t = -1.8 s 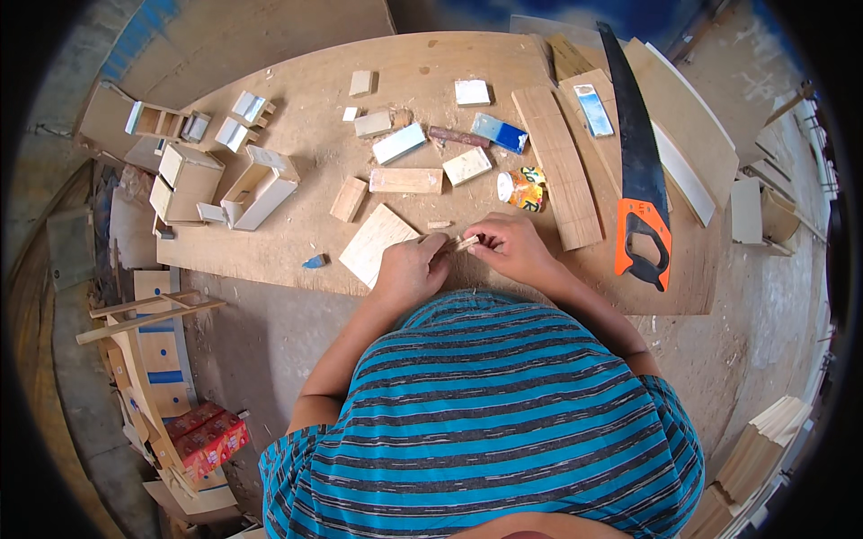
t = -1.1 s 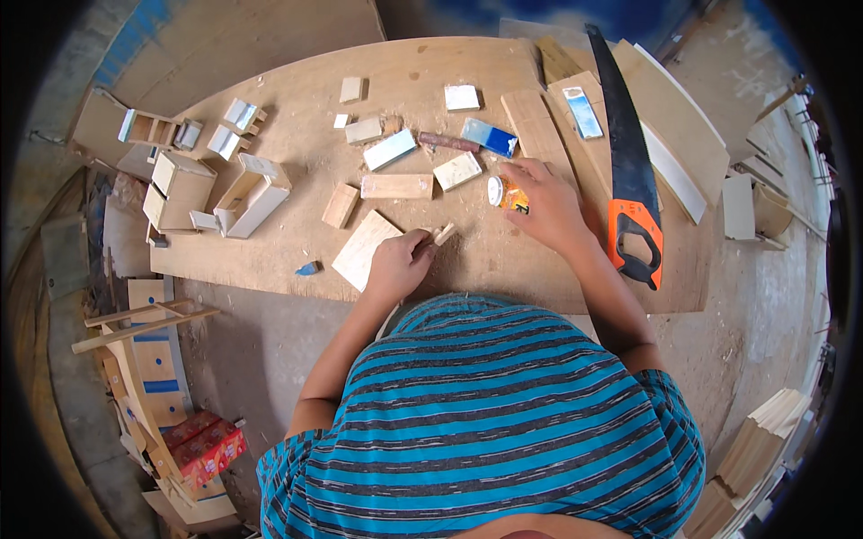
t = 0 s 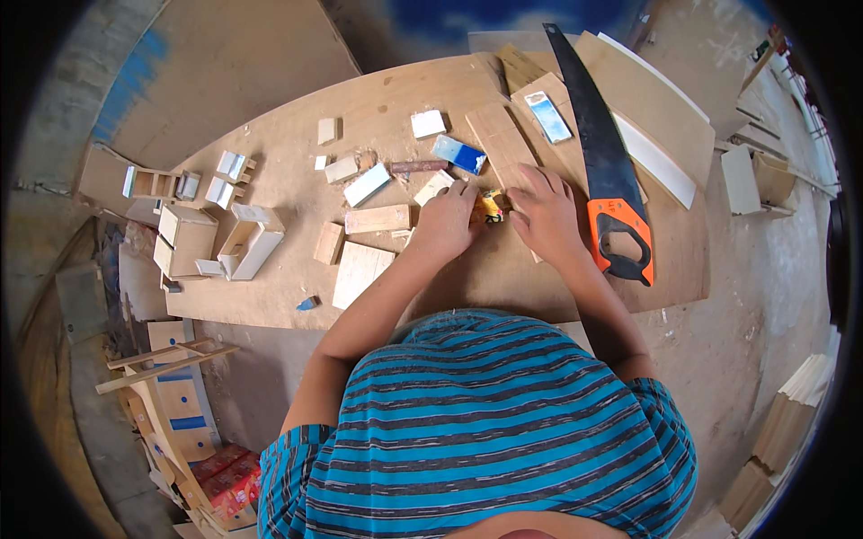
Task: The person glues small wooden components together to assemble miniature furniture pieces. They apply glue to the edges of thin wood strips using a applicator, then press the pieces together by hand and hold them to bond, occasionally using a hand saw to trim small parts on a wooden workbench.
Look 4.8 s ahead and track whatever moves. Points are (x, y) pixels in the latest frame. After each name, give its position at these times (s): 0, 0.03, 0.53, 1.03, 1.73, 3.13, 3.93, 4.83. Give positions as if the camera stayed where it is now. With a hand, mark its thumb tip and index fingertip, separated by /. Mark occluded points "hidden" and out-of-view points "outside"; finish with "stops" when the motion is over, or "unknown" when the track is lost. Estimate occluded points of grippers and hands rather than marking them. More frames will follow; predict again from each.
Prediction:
long thin wood strip: hidden hidden hidden hidden hidden (407, 260) (418, 274) (410, 271)
yellow-orange printed glue cup: (491, 206) (490, 206) (479, 216) (428, 244) (402, 279) (423, 192) stops
glue applicator stick: hidden hidden (499, 210) (469, 247) (419, 273) (490, 200) (461, 239) (486, 196)
left hand: (477, 226)/(472, 196) (476, 225)/(471, 195) (468, 234)/(465, 204) (439, 269)/(427, 218) (411, 292)/(403, 237) (399, 227)/(390, 208) (425, 272)/(436, 258) (414, 276)/(422, 255)
right hand: (520, 217)/(513, 193) (519, 216)/(511, 192) (513, 216)/(508, 205) (487, 261)/(472, 239) (469, 289)/(450, 278) (530, 205)/(516, 201) (497, 226)/(483, 220) (530, 193)/(515, 188)

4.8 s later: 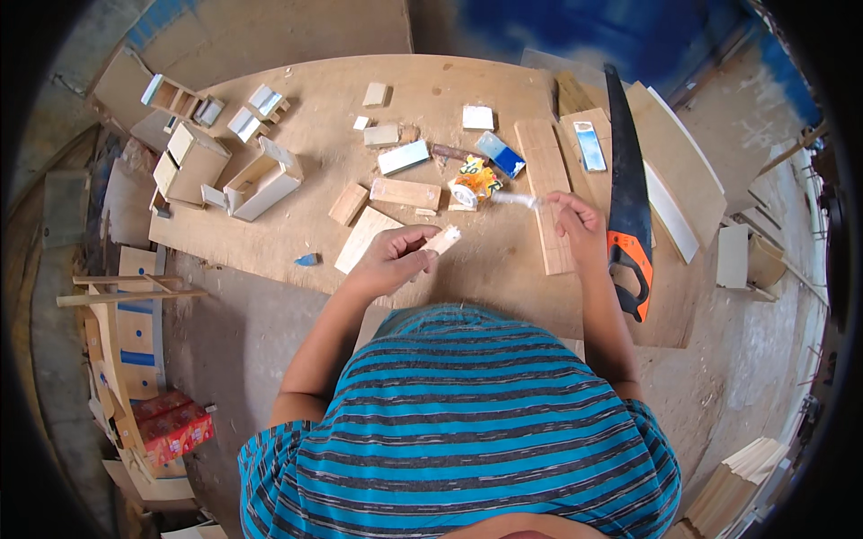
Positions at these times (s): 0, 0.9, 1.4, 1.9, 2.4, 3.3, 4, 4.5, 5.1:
long thin wood strip: (429, 251) (405, 215) (411, 258) (413, 265) (418, 270) (424, 272) stops
short wood piece: (461, 208) (460, 207) (459, 207) (446, 235) (440, 248) (447, 257) (450, 261) stops
glue applicator stick: (520, 199) (510, 171) (508, 163) stops
left hand: (432, 256)/(443, 239) (412, 203)/(422, 194) (418, 256)/(425, 242) (421, 259)/(432, 250) (425, 268)/(435, 254) (441, 269)/(434, 258) (438, 276)/(435, 264) stops
right hand: (558, 208)/(545, 200) (520, 175)/(521, 168) (475, 218)/(471, 200) (471, 236)/(457, 224) (465, 247)/(446, 238) (463, 264)/(444, 236) (459, 272)/(440, 239) stops

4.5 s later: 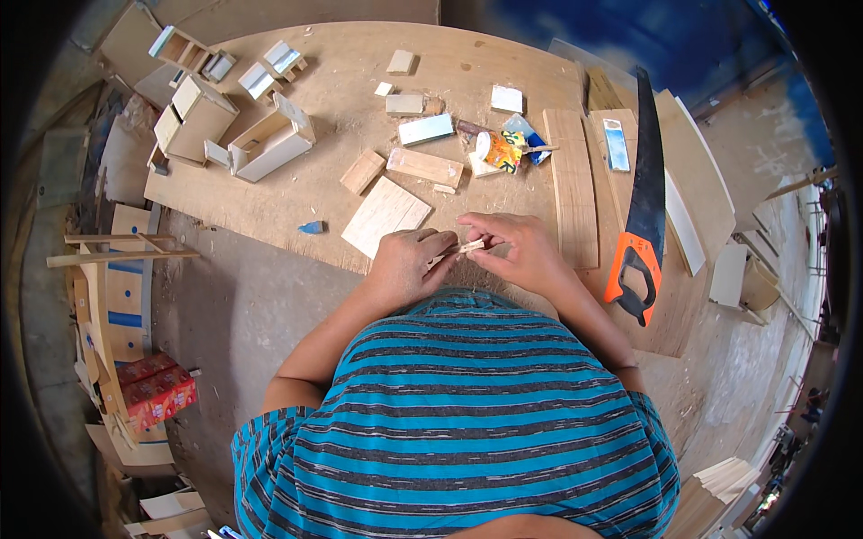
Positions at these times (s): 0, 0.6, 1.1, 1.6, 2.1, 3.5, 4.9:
long thin wood strip: (438, 259) (440, 258) (424, 249) (429, 218) (443, 208) (379, 207) (397, 194)
short wood piece: (472, 245) (473, 245) (429, 201) (409, 178) (401, 169) (333, 191) (342, 176)
short wood piece: (444, 189) (444, 189) (444, 189) (444, 189) (444, 189) (443, 196) (455, 213)
left hand: (452, 258)/(451, 242) (452, 258)/(451, 241) (425, 218)/(439, 218) (421, 202)/(422, 185) (426, 206)/(421, 194) (374, 207)/(384, 198) (392, 194)/(402, 180)
right hand: (478, 255)/(462, 219) (480, 257)/(464, 219) (492, 233)/(488, 188) (447, 241)/(436, 232) (478, 216)/(452, 223) (457, 201)/(452, 186) (461, 222)/(460, 202)

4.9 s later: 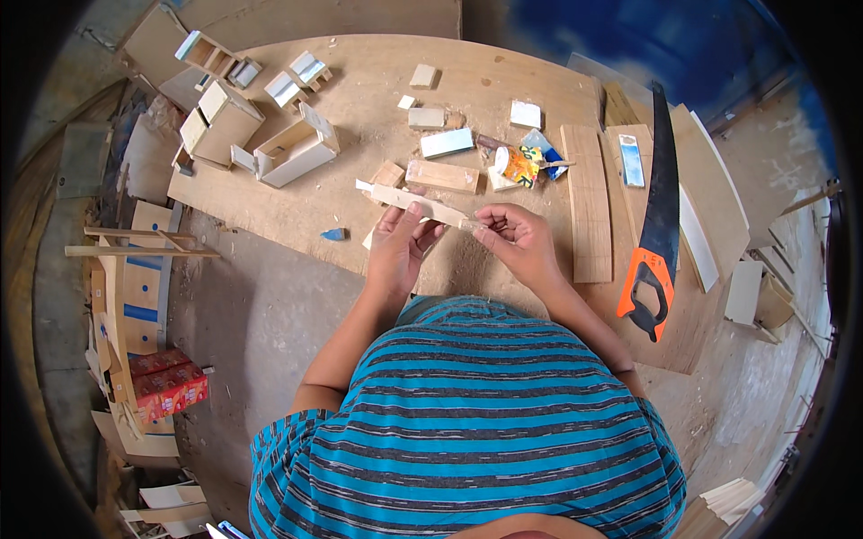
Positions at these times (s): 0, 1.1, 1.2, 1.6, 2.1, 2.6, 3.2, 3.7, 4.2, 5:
long thin wood strip: (418, 205) (409, 207) (413, 208) (430, 212) (434, 213) (438, 218) (438, 230) (431, 229) (432, 228) (446, 245)
short wood piece: (365, 186) (356, 191) (359, 193) (374, 197) (375, 206) (382, 213) (388, 212) (374, 209) (370, 216) (392, 233)
short wood piece: (473, 225) (497, 224) (498, 228) (491, 231) (486, 220) (491, 223) (490, 247) (505, 237) (495, 254) (506, 256)
left hand: (413, 205)/(422, 192) (398, 209)/(409, 198) (402, 209)/(413, 199) (422, 213)/(432, 200) (427, 216)/(438, 200) (432, 213)/(438, 211) (431, 222)/(438, 218) (426, 227)/(432, 215) (426, 231)/(429, 215) (439, 253)/(446, 228)
right hand: (479, 234)/(478, 215) (505, 224)/(497, 219) (507, 223)/(497, 224) (499, 232)/(485, 229) (489, 228)/(482, 216) (486, 234)/(488, 216) (483, 254)/(499, 237) (500, 248)/(503, 235) (499, 256)/(494, 236) (500, 270)/(492, 237)

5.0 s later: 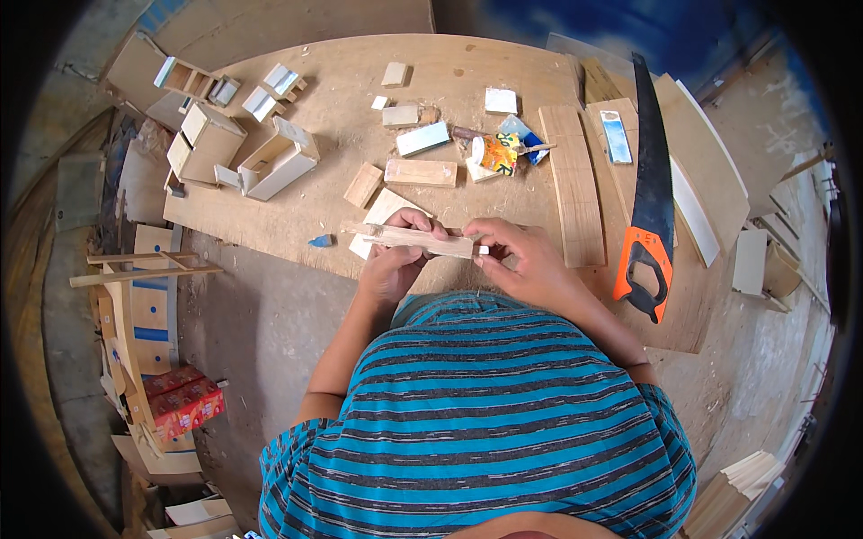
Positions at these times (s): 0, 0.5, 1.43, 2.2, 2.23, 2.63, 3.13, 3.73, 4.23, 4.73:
long thin wood strip: (425, 243) (425, 225) (416, 227) (428, 224) (428, 224) (431, 222) (444, 228) (434, 236) (410, 231) (407, 227)
short wood piece: (369, 236) (369, 222) (369, 233) (375, 225) (375, 226) (377, 230) (379, 239) (383, 249) (370, 235) (368, 226)
short wood piece: (483, 249) (482, 232) (489, 223) (480, 223) (480, 222) (480, 220) (470, 226) (473, 232) (483, 225) (483, 226)
left hand: (417, 251)/(424, 225) (419, 228)/(430, 209) (413, 224)/(424, 217) (425, 230)/(424, 207) (426, 230)/(424, 207) (425, 229)/(430, 211) (438, 230)/(439, 209) (446, 241)/(453, 225) (436, 239)/(440, 227) (433, 234)/(439, 217)
right hand: (482, 263)/(470, 230) (483, 244)/(471, 217) (494, 228)/(494, 219) (478, 232)/(472, 214) (477, 231)/(472, 214) (470, 232)/(468, 213) (466, 237)/(464, 222) (469, 244)/(466, 226) (494, 232)/(488, 222) (493, 233)/(489, 223)

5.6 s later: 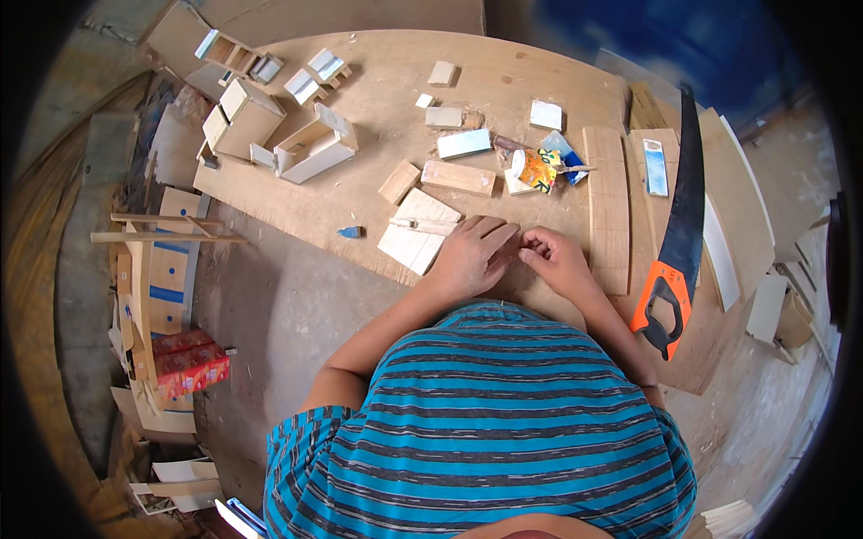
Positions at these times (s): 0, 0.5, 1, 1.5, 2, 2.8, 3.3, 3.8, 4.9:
yellow-orange printed glue cup: (537, 168) (542, 170) (528, 198) (507, 216) (505, 227) (509, 229) (513, 227) (512, 238) (556, 265)
glue applicator stick: (576, 168) (570, 168) (559, 202) (536, 220) (558, 245) (586, 260) (603, 256) (593, 259) (598, 299)
left hand: (504, 255)/(514, 229) (526, 193)/(536, 146) (494, 181)/(531, 179) (465, 162)/(505, 189) (467, 177)/(499, 198) (484, 187)/(499, 199) (481, 182)/(503, 198) (497, 184)/(510, 210) (546, 210)/(557, 236)
right hand: (522, 254)/(521, 246) (580, 181)/(578, 164) (575, 222)/(571, 204) (547, 257)/(542, 233) (576, 251)/(574, 246) (613, 266)/(612, 263) (630, 277)/(634, 269) (615, 275)/(615, 263) (627, 296)/(618, 290)

